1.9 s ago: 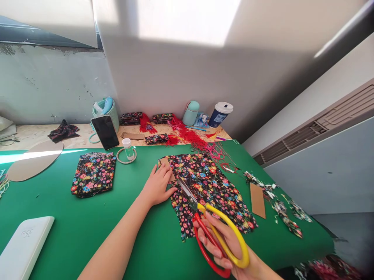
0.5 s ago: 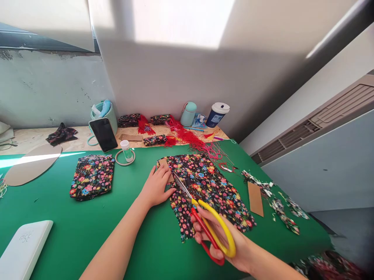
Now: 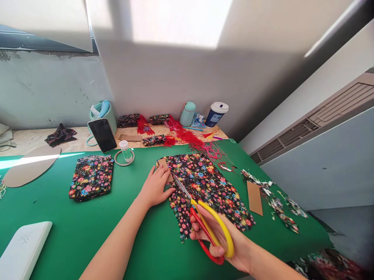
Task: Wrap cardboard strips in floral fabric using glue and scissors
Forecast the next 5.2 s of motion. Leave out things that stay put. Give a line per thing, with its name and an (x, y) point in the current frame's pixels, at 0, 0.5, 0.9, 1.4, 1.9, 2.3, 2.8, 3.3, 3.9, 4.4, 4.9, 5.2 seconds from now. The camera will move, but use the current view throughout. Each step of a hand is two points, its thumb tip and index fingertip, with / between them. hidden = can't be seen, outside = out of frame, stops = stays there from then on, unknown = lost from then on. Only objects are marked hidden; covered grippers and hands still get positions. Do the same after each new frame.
scissors with red and yellow handles: (195, 206) (193, 204) (192, 202) (192, 201) (192, 199) (190, 197) (189, 196) (189, 192) (188, 191) (187, 188) stops
right hand: (195, 206)/(196, 218) (193, 203)/(192, 216) (191, 204)/(192, 214) (190, 202)/(191, 213) (190, 197)/(190, 209) (190, 194)/(189, 206) (188, 197)/(190, 206) (188, 191)/(189, 203) (186, 188)/(190, 202) (185, 188)/(189, 200) (186, 187)/(189, 198) (184, 184)/(188, 194)

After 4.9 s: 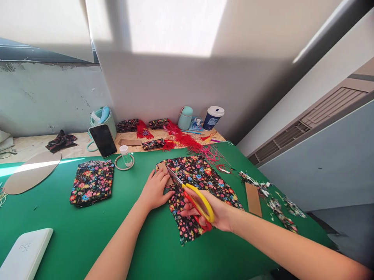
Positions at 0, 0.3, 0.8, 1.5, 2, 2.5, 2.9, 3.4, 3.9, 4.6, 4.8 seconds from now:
scissors with red and yellow handles: (186, 191) (186, 189) (186, 187) (185, 184) (185, 184) (187, 181) (186, 179) (186, 178) (186, 177) (207, 169) (219, 167)
right hand: (185, 190)/(189, 201) (184, 188)/(187, 197) (180, 191)/(186, 197) (181, 184)/(186, 197) (181, 184)/(189, 196) (181, 183)/(188, 191) (184, 178)/(185, 189) (180, 177)/(187, 187) (180, 173)/(185, 183) (203, 173)/(208, 177) (217, 171)/(222, 174)

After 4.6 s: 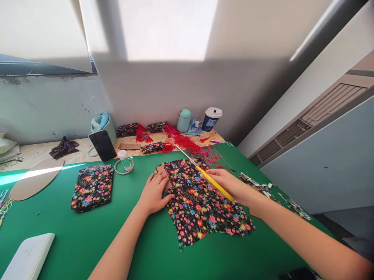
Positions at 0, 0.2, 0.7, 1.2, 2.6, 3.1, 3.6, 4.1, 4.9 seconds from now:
scissors with red and yellow handles: (203, 172) (216, 168) (225, 168) (230, 170) stops
large black floral fabric sheet: (202, 201) (202, 201) (202, 201) (202, 204) (212, 233) (216, 233) (208, 224) hidden (184, 212)
left hand: (173, 195)/(172, 179) (175, 196)/(171, 178) (174, 193)/(170, 177) (173, 191)/(171, 177) (163, 223)/(166, 216) (159, 214)/(164, 219) (149, 214)/(151, 213) (136, 198)/(144, 196) (139, 240)/(148, 237)
right hand: (199, 176)/(205, 180) (215, 173)/(220, 176) (225, 172)/(231, 173) (192, 204)/(188, 186) (224, 210)/(220, 197) (233, 214)/(235, 221) (231, 200)/(224, 195) (224, 174)/(218, 175) (212, 215)/(210, 213)

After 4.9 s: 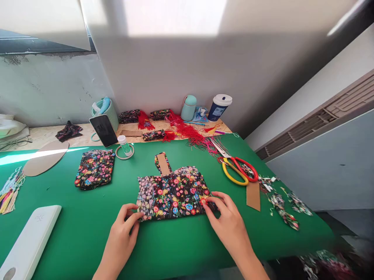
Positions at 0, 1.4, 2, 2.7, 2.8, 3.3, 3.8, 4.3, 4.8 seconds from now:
large black floral fabric sheet: (174, 195) (185, 191) (187, 191) (189, 186) (188, 184) (191, 186) (192, 190) (195, 189) (199, 190)
left hand: (135, 218)/(144, 216) (157, 205)/(155, 191) (156, 205)/(154, 200) (177, 203)/(182, 197) (181, 202)/(188, 196) (198, 202)/(202, 190) (180, 200)/(186, 193) (182, 201)/(187, 194) (183, 203)/(188, 194)
right hand: (206, 201)/(205, 200) (155, 216)/(158, 191) (159, 199)/(151, 193) (181, 189)/(177, 184) (186, 188)/(181, 182) (203, 184)/(199, 176) (205, 188)/(200, 172) (212, 189)/(207, 172) (218, 190)/(211, 176)

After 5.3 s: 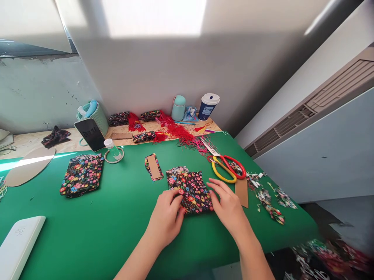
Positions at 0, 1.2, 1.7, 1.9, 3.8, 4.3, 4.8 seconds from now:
large black floral fabric sheet: (191, 191) (164, 203) (167, 210) (163, 204) (260, 234) (136, 219) (157, 197)
left hand: (181, 209)/(185, 198) (152, 190)/(153, 188) (135, 203)/(151, 205) (141, 203)/(150, 208) (118, 219)/(122, 221) (92, 227)/(96, 220) (90, 226)/(95, 216)
right hand: (212, 189)/(204, 184) (170, 202)/(169, 193) (178, 192)/(178, 196) (182, 183)/(175, 194) (218, 217)/(217, 207) (126, 243)/(120, 234) outside

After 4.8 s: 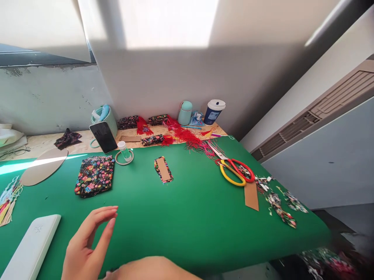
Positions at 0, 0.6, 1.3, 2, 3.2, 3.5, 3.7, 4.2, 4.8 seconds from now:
large black floral fabric sheet: (167, 199) (188, 177) (147, 193) (122, 176) stops
small brown cardboard strip: (164, 170) (164, 170) (164, 170) (164, 169) (175, 163) (173, 163) (173, 163) (176, 165) (177, 170)
small floral fabric cutout: (160, 171) (160, 171) (160, 171) (160, 171) (161, 164) (159, 163) (158, 161) stops
left hand: (111, 223)/(114, 214) (138, 210)/(142, 207) (147, 182)/(146, 184) (145, 170)/(149, 165) (157, 173)/(157, 165) (156, 172)/(158, 162) (159, 174)/(162, 166) (155, 172)/(157, 168) (153, 171)/(154, 162)
right hand: outside (198, 185)/(182, 175) (155, 187)/(154, 181) (169, 173)/(161, 167) (174, 174)/(179, 159) (171, 173)/(176, 154) (170, 170)/(175, 153) (175, 172)/(175, 161) (187, 176)/(171, 160)

